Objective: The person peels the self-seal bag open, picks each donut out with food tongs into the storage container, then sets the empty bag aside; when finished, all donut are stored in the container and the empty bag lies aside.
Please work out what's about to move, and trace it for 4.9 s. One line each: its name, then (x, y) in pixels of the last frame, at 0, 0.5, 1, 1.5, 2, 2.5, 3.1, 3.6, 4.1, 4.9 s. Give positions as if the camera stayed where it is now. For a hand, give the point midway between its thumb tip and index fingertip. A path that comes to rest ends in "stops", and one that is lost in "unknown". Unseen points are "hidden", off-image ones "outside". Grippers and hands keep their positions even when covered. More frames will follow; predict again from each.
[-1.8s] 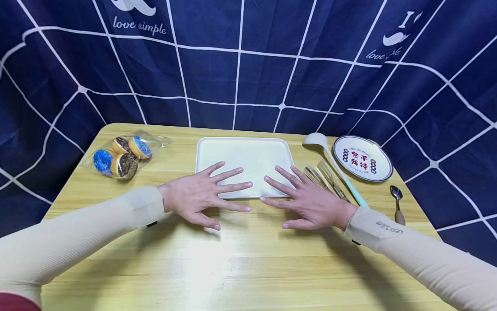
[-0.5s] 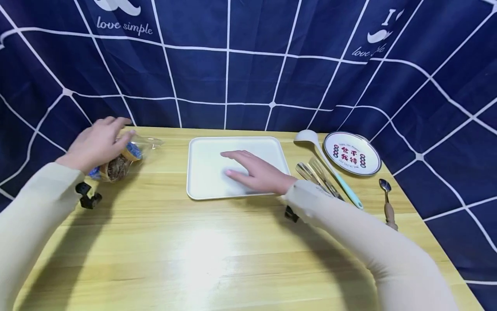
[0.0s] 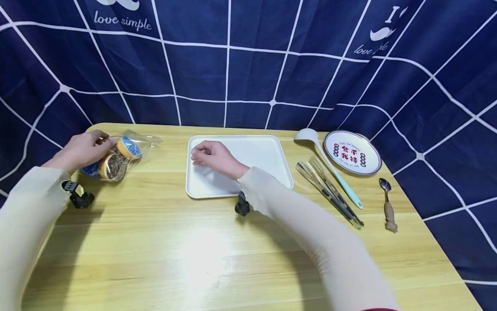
clear self-seal bag of donuts: (116, 157) (133, 174) (140, 182) (150, 201) (161, 225) (179, 252) (222, 240) (236, 232) stops
blue frosted donut: (130, 148) (145, 165) (151, 174) (162, 192) (173, 216) (191, 242) (232, 239) (245, 232) stops
left hand: (115, 138) (136, 155) (140, 163) (143, 182) (161, 207) (179, 234) (227, 224) (241, 215) (249, 198) (250, 203)
right hand: (198, 153) (184, 162) (186, 176) (200, 196) (216, 223) (236, 252) (273, 261) (284, 256) (282, 224) (268, 207)

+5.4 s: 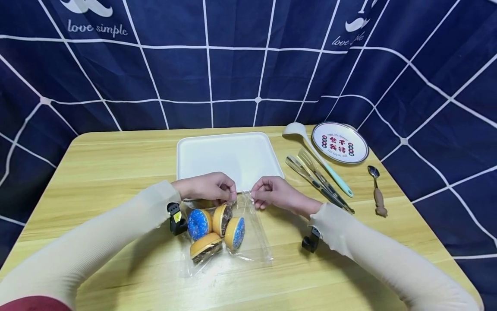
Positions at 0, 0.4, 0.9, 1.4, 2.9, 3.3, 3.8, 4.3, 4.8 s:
right hand: (259, 196) (253, 191) (252, 195) (259, 196) (262, 203) (267, 205) (274, 207) (276, 202) (271, 206)

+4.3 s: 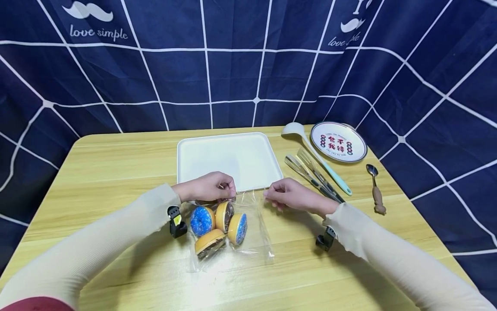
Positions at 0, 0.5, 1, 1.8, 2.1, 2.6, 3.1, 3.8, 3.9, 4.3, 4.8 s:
left hand: (240, 197) (240, 195) (247, 194) (246, 205) (245, 205) (246, 204) (247, 201) (246, 201) (246, 201) (247, 201) (246, 207)
right hand: (275, 201) (270, 205) (267, 211) (274, 212) (278, 213) (281, 211) (276, 215) (283, 219) (284, 219) (281, 223) (279, 226)

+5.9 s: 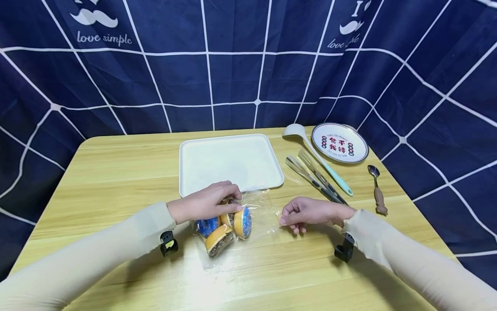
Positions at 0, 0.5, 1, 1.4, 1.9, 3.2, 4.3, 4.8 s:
left hand: (248, 207) (249, 208) (248, 208) (248, 208) (249, 208) (226, 206) (212, 210) (211, 206)
right hand: (293, 228) (287, 228) (292, 233) (298, 238) (302, 237) (274, 214) unknown

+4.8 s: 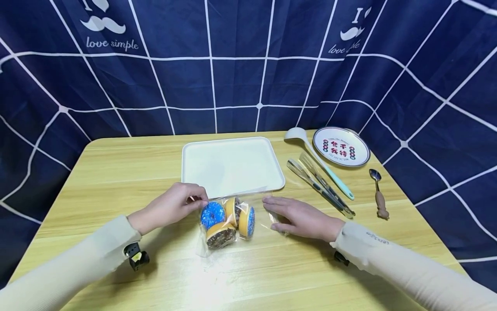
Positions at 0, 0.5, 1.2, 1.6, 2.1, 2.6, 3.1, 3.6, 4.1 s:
metal food tongs: (321, 185) (321, 185) (320, 182) (321, 178) (318, 182) (296, 202) (279, 207) (276, 208) (281, 209)
right hand: (275, 217) (291, 202) (329, 189) (331, 182) (332, 188) (314, 200) (295, 203) (295, 206) (303, 208)

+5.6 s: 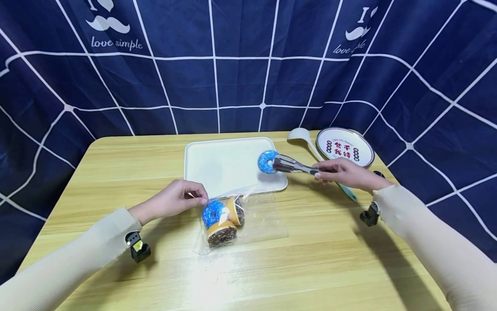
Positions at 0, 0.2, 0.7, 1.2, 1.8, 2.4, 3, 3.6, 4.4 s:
metal food tongs: (301, 168) (283, 163) (246, 158) (229, 156) (231, 154) (233, 153) (267, 157) (305, 182) (298, 202)
blue frosted donut: (269, 162) (252, 158) (220, 153) (202, 153) stops
right hand: (322, 174) (305, 170) (269, 165) (250, 163) (250, 162) (252, 157) (287, 163) (325, 186) (315, 205)

